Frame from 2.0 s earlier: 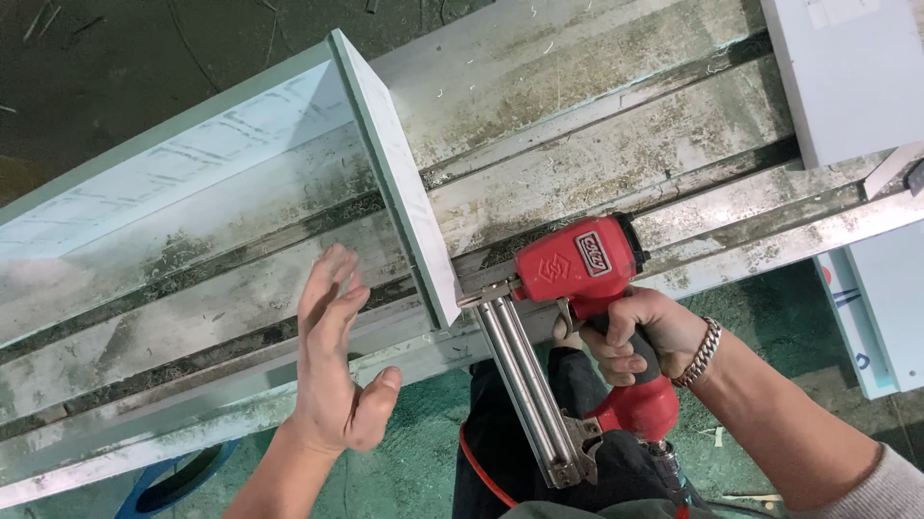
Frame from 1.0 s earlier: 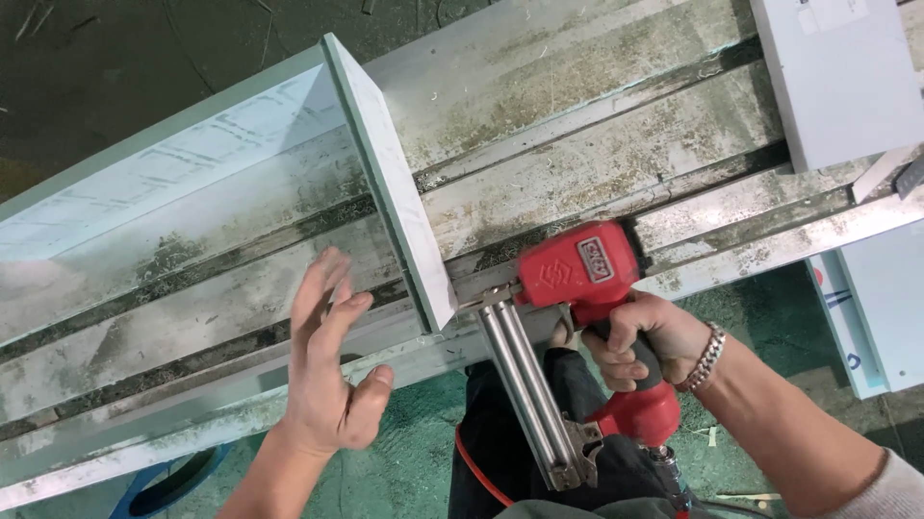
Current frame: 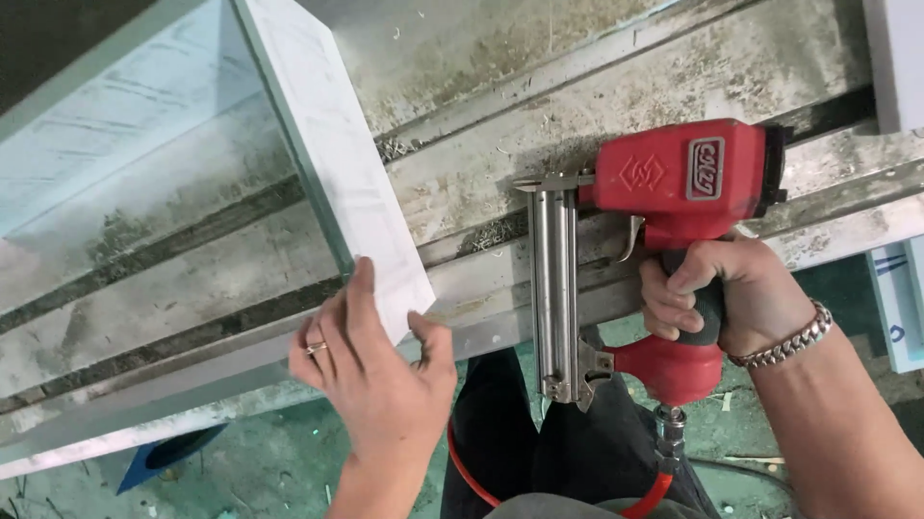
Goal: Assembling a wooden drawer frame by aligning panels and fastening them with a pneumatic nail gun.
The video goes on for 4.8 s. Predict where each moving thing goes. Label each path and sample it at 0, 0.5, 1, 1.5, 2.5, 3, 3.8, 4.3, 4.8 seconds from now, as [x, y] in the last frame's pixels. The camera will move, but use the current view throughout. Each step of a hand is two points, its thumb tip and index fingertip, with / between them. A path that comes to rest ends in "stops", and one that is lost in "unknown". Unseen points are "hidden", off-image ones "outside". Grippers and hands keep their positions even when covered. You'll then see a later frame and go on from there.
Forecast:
red pneumatic nail gun: [664, 238] [663, 262] outside outside outside stops
white drawer frame with green edges: [188, 231] [188, 231] [188, 231] [289, 219] [387, 232] [370, 220] [338, 209] stops
short white end panel with label: [901, 58] [901, 58] [901, 58] [901, 58] [901, 58] [901, 58] outside outside outside
left hand: [405, 318]/[361, 271] outside/[455, 446] outside outside [242, 442]/[219, 378] [288, 393]/[271, 365] [130, 455]/[132, 415] outside outside
right hand: [676, 285]/[680, 291] [672, 333]/[586, 288] outside [355, 202]/[428, 163] [690, 313]/[705, 248] [666, 309]/[673, 276] [894, 15]/outside outside [95, 454]/[48, 373]

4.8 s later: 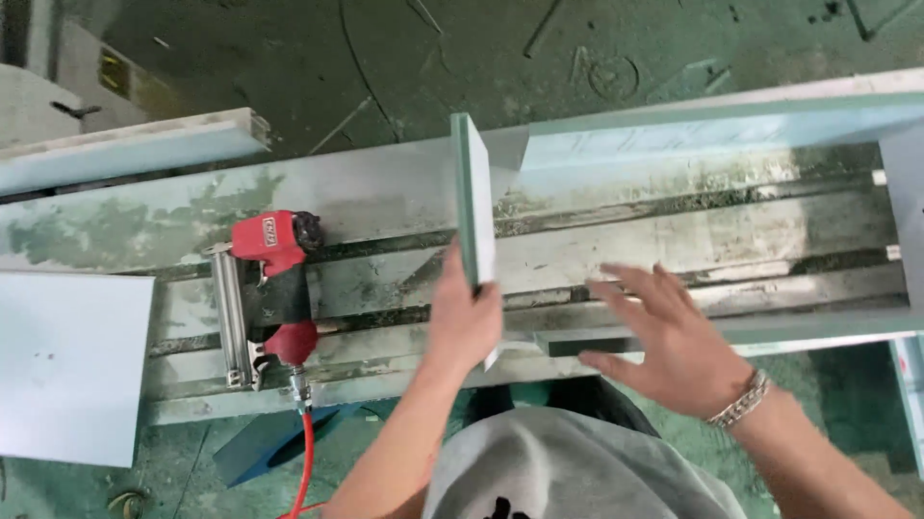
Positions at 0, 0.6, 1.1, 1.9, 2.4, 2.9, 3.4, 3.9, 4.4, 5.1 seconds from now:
white drawer frame with green edges: [729, 228] [734, 230] [714, 231] [659, 325] [657, 332] [650, 330] [650, 330] [653, 322] [656, 314] [660, 295]
short white end panel with label: [475, 231] [528, 225] [524, 228] [528, 295] [529, 295] [527, 282] [525, 294] [524, 287] [524, 281] [524, 268]
left hand: [495, 286]/[467, 233] [567, 271]/[522, 228] [523, 361]/[525, 311] [537, 344]/[512, 344] [535, 343]/[514, 341] [541, 347]/[513, 337] [531, 348]/[508, 344] [532, 347]/[508, 342] [532, 345]/[509, 338] [533, 345]/[511, 334]
right hand: [586, 359]/[586, 282] [571, 356]/[583, 325] [558, 360]/[550, 346] [547, 364]/[543, 355] [542, 355]/[547, 352] [577, 426]/[572, 430] [537, 372]/[517, 313] [540, 373]/[515, 312] [541, 369]/[515, 312] [553, 376]/[518, 311]

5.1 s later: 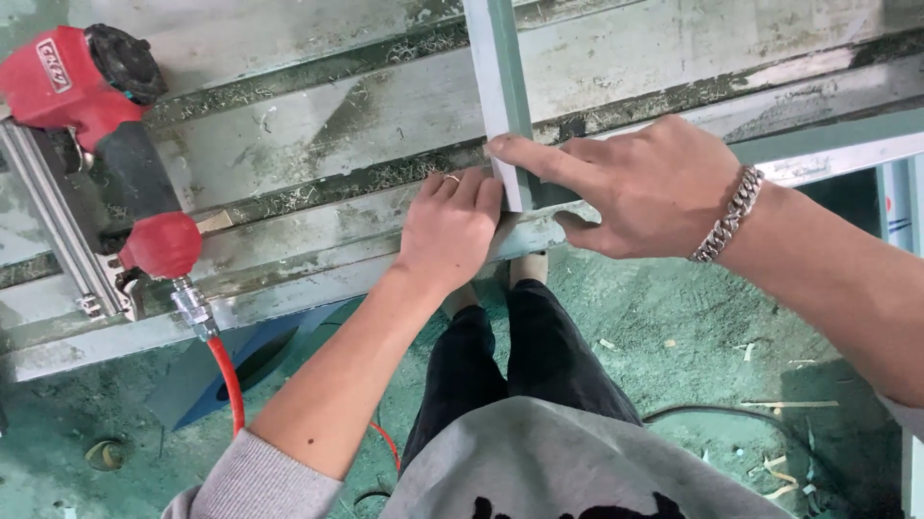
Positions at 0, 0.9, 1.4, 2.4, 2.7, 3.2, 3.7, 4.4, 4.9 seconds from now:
red pneumatic nail gun: [104, 147] [75, 159] [395, 285] [396, 281] [393, 283] [391, 289] stops
white drawer frame with green edges: [722, 87] [719, 70] [696, 74] [688, 74] [687, 72] [697, 69] [698, 66] stops
short white end panel with label: [500, 94] [511, 84] [520, 90] [525, 93] [526, 90] [524, 87] [520, 86] [527, 82] [530, 80]
left hand: [522, 206]/[490, 195] [136, 213]/[86, 162] [389, 326]/[395, 324] [397, 314]/[391, 326] [392, 320]/[426, 301] [388, 335]/[435, 301] [386, 337]/[428, 303] [392, 329]/[415, 318] [383, 322]/[432, 297]
right hand: [555, 241]/[499, 147] [563, 249]/[509, 150] [568, 236]/[522, 146] [573, 226]/[528, 146] [574, 228]/[529, 144] [575, 238]/[527, 145] [573, 236]/[526, 145] [573, 242]/[531, 145] [576, 237]/[534, 145]

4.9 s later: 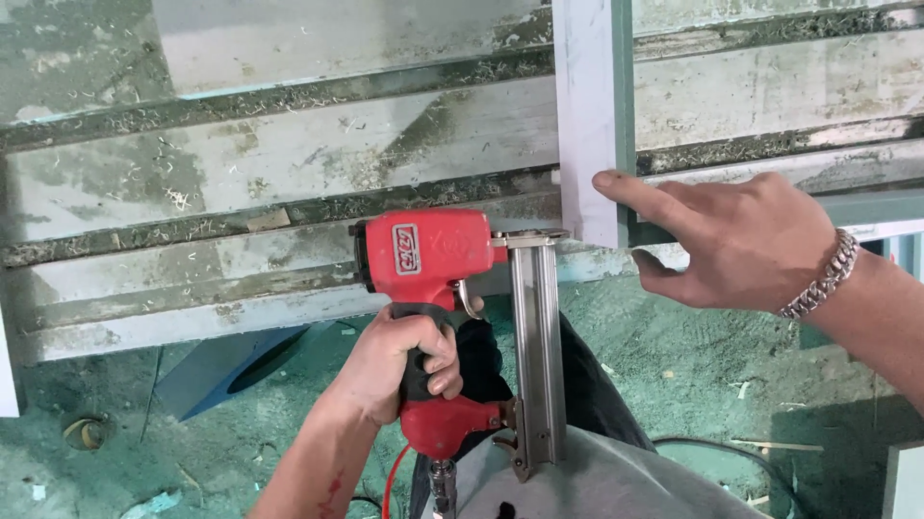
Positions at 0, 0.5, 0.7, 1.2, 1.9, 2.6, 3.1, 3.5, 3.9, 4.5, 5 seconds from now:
red pneumatic nail gun: [440, 306] [372, 315] [346, 321] [322, 296] [393, 13] [419, 32] [423, 126] [421, 15] [422, 24] stops
white drawer frame with green edges: [768, 123] [793, 67] [793, 67] [775, 20] outside outside outside outside outside outside outside
short white end panel with label: [595, 115] [599, 82] [599, 82] [590, 53] [601, 42] [587, 3] outside outside outside outside outside
left hand: [438, 341]/[483, 318] [377, 358]/[419, 320] [353, 361]/[401, 318] [327, 335]/[358, 310] [393, 45]/[424, 45] [434, 48]/[464, 63] [435, 156]/[435, 139] [425, 24]/[465, 38] [423, 40]/[464, 52] [418, 44]/[456, 45] [418, 50]/[445, 56]
right hand: [627, 274]/[603, 182] [585, 264]/[683, 132] [550, 233]/[675, 168] [598, 232]/[639, 176] outside outside outside outside outside outside outside

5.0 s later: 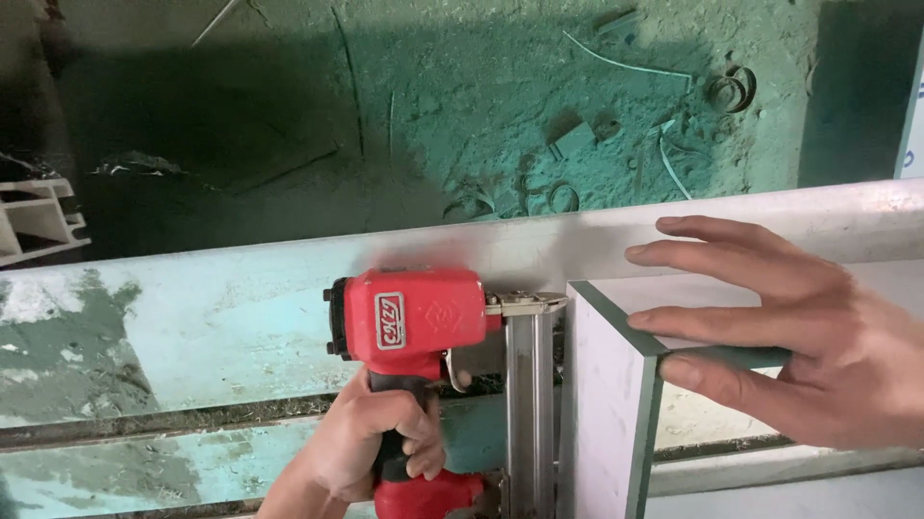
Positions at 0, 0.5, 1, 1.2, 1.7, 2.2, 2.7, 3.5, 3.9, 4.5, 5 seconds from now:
red pneumatic nail gun: [423, 368] [418, 368] [253, 276] [269, 281] [294, 303] [425, 363] [427, 364] [422, 405] [422, 410] [395, 414] [425, 391]
white drawer frame with green edges: [772, 396] [772, 393] [766, 391] [766, 393] [766, 391] [773, 397] [775, 401] [776, 397] [800, 398] stops
left hand: [424, 425]/[451, 396] [416, 426]/[460, 385] [295, 313]/[310, 278] [310, 321]/[329, 296] [334, 341]/[356, 298] [424, 424]/[459, 390] [426, 419]/[467, 386] [426, 491]/[475, 437] [418, 499]/[471, 440] [415, 495]/[460, 434] [421, 459]/[474, 421]
right hand: [682, 361]/[639, 319] [678, 362]/[635, 319] [672, 363]/[630, 323] [670, 364]/[632, 316] [667, 367]/[632, 318] [676, 367]/[636, 323] [675, 369]/[638, 326] [689, 372]/[647, 333] [710, 372]/[665, 315] [763, 358]/[686, 223] [755, 350]/[685, 225]

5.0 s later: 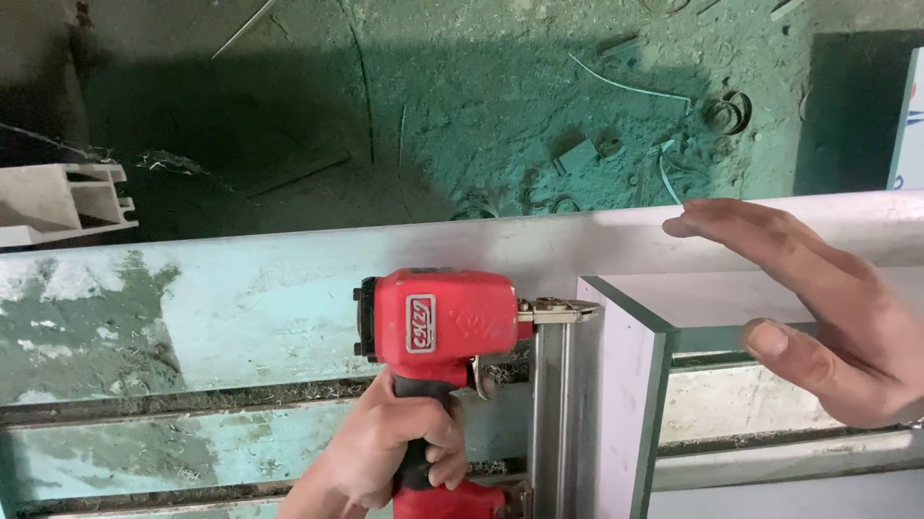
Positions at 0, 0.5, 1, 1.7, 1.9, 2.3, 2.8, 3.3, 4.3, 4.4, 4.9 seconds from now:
red pneumatic nail gun: [445, 375] [412, 385] [258, 444] [251, 434] stops
white drawer frame with green edges: [780, 396] [780, 396] [780, 396] [780, 396] [780, 396] [871, 393] [802, 398] [774, 390] outside outside outside
short white end panel with label: [624, 404] [624, 404] [624, 404] [624, 404] [624, 404] [584, 416] outside outside outside outside outside
left hand: [443, 434]/[492, 403] [423, 451]/[402, 456] [274, 470]/[252, 484] outside outside/[545, 510] [657, 505]/[596, 441] outside outside outside outside outside
right hand: [757, 326]/[692, 218] [749, 328]/[682, 237] [576, 269]/[570, 276] [797, 383]/[755, 394] outside outside outside outside outside outside outside

